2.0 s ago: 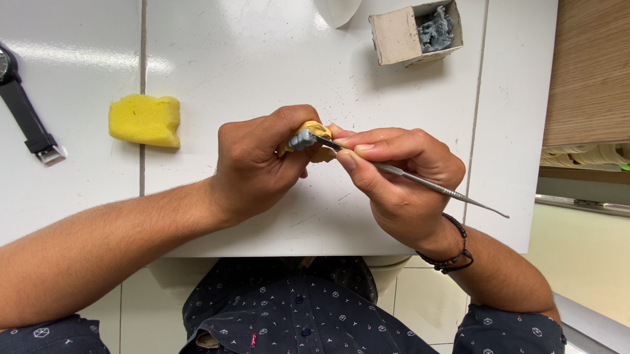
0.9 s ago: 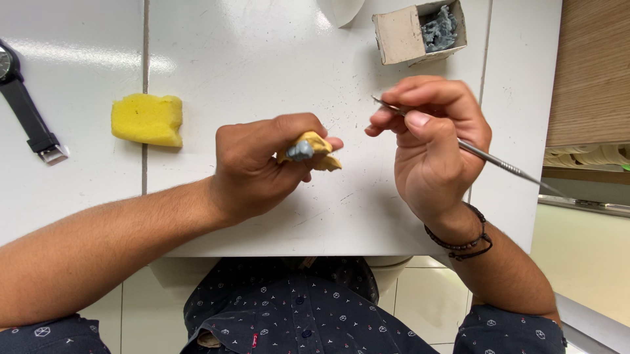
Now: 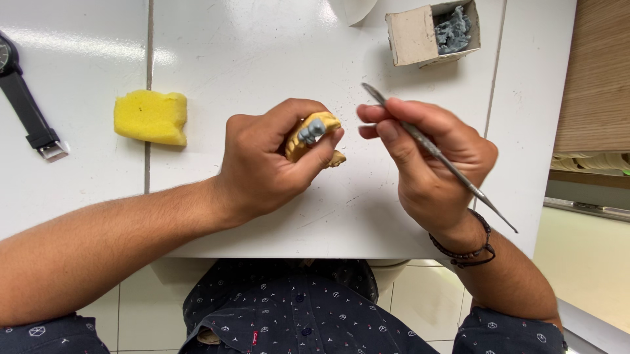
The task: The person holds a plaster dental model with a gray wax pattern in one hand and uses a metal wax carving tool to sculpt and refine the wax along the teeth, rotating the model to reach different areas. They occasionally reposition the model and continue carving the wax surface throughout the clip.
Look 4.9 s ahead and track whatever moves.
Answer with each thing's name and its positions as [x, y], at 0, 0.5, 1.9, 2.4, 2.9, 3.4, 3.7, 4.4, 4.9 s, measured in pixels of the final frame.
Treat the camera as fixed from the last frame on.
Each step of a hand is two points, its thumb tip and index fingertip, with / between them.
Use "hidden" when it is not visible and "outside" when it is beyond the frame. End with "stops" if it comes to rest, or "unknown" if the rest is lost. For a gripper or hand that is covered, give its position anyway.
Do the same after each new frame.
yellow plaster dental model with gray wax: [312, 133] [314, 130] [317, 134] [314, 143] [313, 148] stops
metal wax carving tool: [440, 157] [433, 154] [441, 137] [431, 188] [413, 201] stops
left hand: [337, 134]/[330, 122] [332, 134]/[338, 109] [324, 148]/[340, 131] [342, 151]/[336, 125] [341, 163]/[332, 134] [337, 156]/[329, 131] [338, 158]/[330, 133] [340, 161]/[333, 137] [342, 162]/[334, 135]
right hand: [394, 129]/[392, 110] [376, 122]/[376, 109] [398, 108]/[397, 90] [369, 156]/[385, 154] [352, 168]/[366, 169] [352, 169]/[366, 165] [352, 168]/[366, 164] [351, 171]/[367, 167] [352, 171]/[364, 163]

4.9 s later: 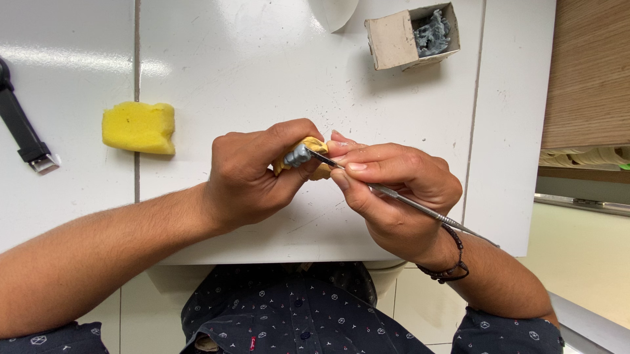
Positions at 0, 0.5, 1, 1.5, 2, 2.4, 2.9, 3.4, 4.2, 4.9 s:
yellow plaster dental model with gray wax: [299, 155] [302, 152] [301, 154] [299, 154] [299, 153] [300, 150] [312, 154] [316, 157] [304, 142] [301, 150]
metal wax carving tool: [403, 198] [404, 195] [402, 206] [402, 207] [404, 203] [406, 198] [480, 119] [476, 117] [416, 175] [397, 201]
left hand: [331, 165]/[322, 139] [330, 160]/[322, 136] [331, 163]/[319, 137] [326, 160]/[317, 139] [330, 161]/[322, 137] [330, 153]/[326, 134] [322, 165]/[330, 152] [327, 171]/[340, 153] [327, 144]/[319, 130] [320, 151]/[316, 136]
right hand: [340, 174]/[351, 165] [343, 172]/[353, 162] [338, 174]/[351, 172] [340, 176]/[353, 174] [340, 173]/[353, 170] [342, 174]/[355, 164] [422, 97]/[392, 86] [425, 86]/[372, 101] [358, 146]/[360, 132] [336, 167]/[347, 164]

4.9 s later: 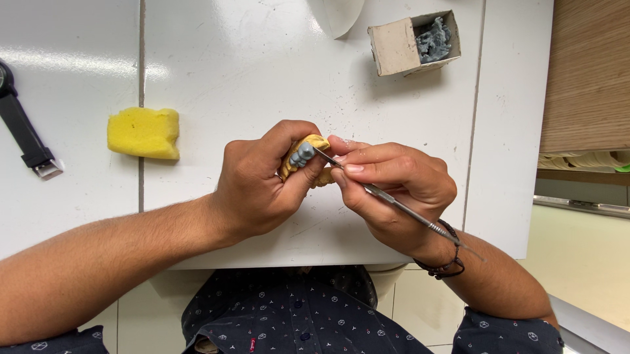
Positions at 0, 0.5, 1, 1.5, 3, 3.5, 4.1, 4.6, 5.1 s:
metal wax carving tool: [399, 205] [405, 195] [402, 203] [404, 200] [412, 201] [396, 213] [402, 201] [401, 206] [483, 143]
left hand: [322, 155]/[319, 140] [320, 153]/[321, 140] [318, 152]/[317, 141] [324, 155]/[320, 142] [329, 157]/[323, 138] [322, 155]/[322, 144] [324, 155]/[324, 144] [325, 156]/[321, 143] [329, 160]/[332, 149]
right hand: [338, 172]/[350, 169] [342, 169]/[351, 165] [340, 173]/[350, 169] [342, 174]/[351, 170] [348, 171]/[360, 166] [336, 175]/[345, 171] [343, 174]/[350, 167] [340, 176]/[350, 171] [425, 101]/[414, 91]

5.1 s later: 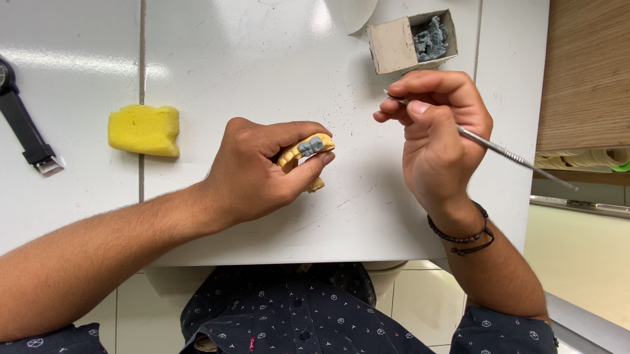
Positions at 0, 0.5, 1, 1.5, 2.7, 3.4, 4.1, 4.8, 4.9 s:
yellow plaster dental model with gray wax: [305, 149] [317, 160] [326, 206] [316, 160] [313, 143] [311, 135] [317, 156] [315, 148] [312, 160]
metal wax carving tool: [480, 141] [483, 145] [442, 168] [436, 157] [413, 180] [430, 158] [433, 181] [431, 186] [428, 190]
left hand: [329, 158]/[331, 147] [333, 172]/[345, 152] [336, 217]/[358, 186] [323, 175]/[338, 165] [331, 156]/[341, 124] [336, 151]/[346, 129] [338, 178]/[344, 149] [336, 193]/[319, 151] [341, 198]/[314, 157]
right hand: [423, 99]/[413, 89] [478, 96]/[399, 126] [421, 124]/[378, 134] [390, 125]/[381, 102] [350, 149]/[354, 133] [390, 121]/[383, 87] [356, 159]/[367, 150] [356, 160]/[365, 151] [351, 167]/[359, 157]

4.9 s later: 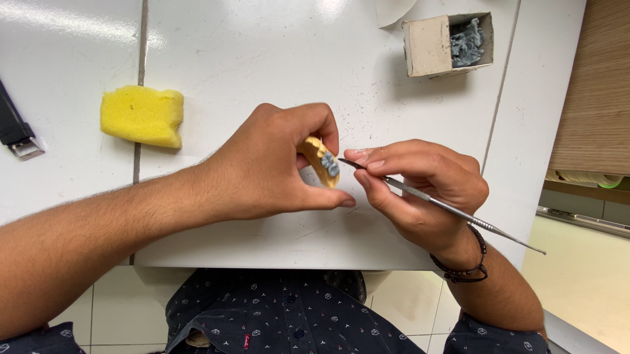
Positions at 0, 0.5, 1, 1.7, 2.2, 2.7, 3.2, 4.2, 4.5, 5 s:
yellow plaster dental model with gray wax: [321, 160] [318, 184] [320, 188] [321, 188] [326, 172] [328, 158] [333, 161] [335, 170] [335, 170] [337, 175]
metal wax carving tool: [441, 205] [436, 224] [432, 237] [442, 234] [441, 231] [451, 210] [446, 215] [439, 230] [440, 232] [451, 231]
left hand: [349, 203]/[323, 157] [318, 216]/[325, 167] [323, 215]/[332, 161] [320, 214]/[333, 160] [343, 198]/[332, 151] [342, 189]/[334, 148] [351, 184]/[353, 158] [346, 190]/[350, 165] [346, 189]/[351, 164] [344, 193]/[351, 171]
right hand: [361, 171]/[372, 163] [346, 196]/[366, 190] [340, 195]/[365, 192] [349, 194]/[373, 194] [358, 180]/[381, 181] [374, 166]/[396, 164] [367, 169]/[389, 168] [357, 176]/[381, 181] [356, 178]/[379, 183] [364, 183]/[392, 185]

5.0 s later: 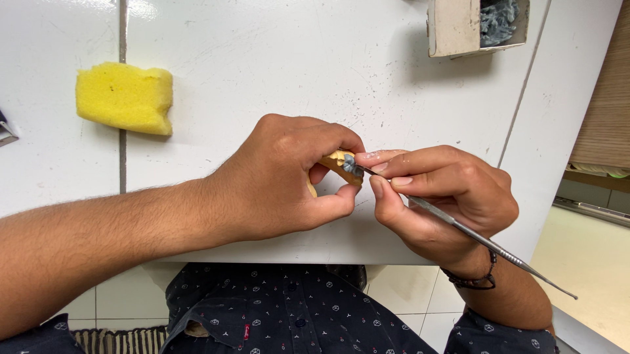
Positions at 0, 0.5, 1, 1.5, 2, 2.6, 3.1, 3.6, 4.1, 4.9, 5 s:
yellow plaster dental model with gray wax: [343, 165] [339, 168] [343, 169] [339, 170] [338, 174] [338, 175] [341, 175] [338, 176] [342, 181] [345, 177] [345, 173]
metal wax carving tool: [465, 230] [474, 219] [492, 209] [472, 234] [466, 241] [468, 244] [475, 244] [474, 238] [485, 227] [515, 176] [509, 194]
left hand: [350, 184]/[358, 162] [353, 197]/[363, 167] [358, 200]/[368, 171] [348, 199]/[355, 171] [344, 202]/[352, 180] [342, 200]/[349, 180] [345, 200]/[351, 179] [343, 200]/[352, 178] [348, 205]/[356, 184] [355, 203]/[364, 180] [350, 197]/[360, 173]
right hand: [372, 175]/[403, 178] [387, 170]/[419, 170] [416, 158]/[445, 151] [370, 178]/[402, 182] [361, 185]/[397, 185] [361, 186]/[394, 189] [365, 189]/[401, 189] [365, 186]/[401, 190] [387, 184]/[416, 190] [518, 139]/[448, 153] [479, 146]/[438, 152]

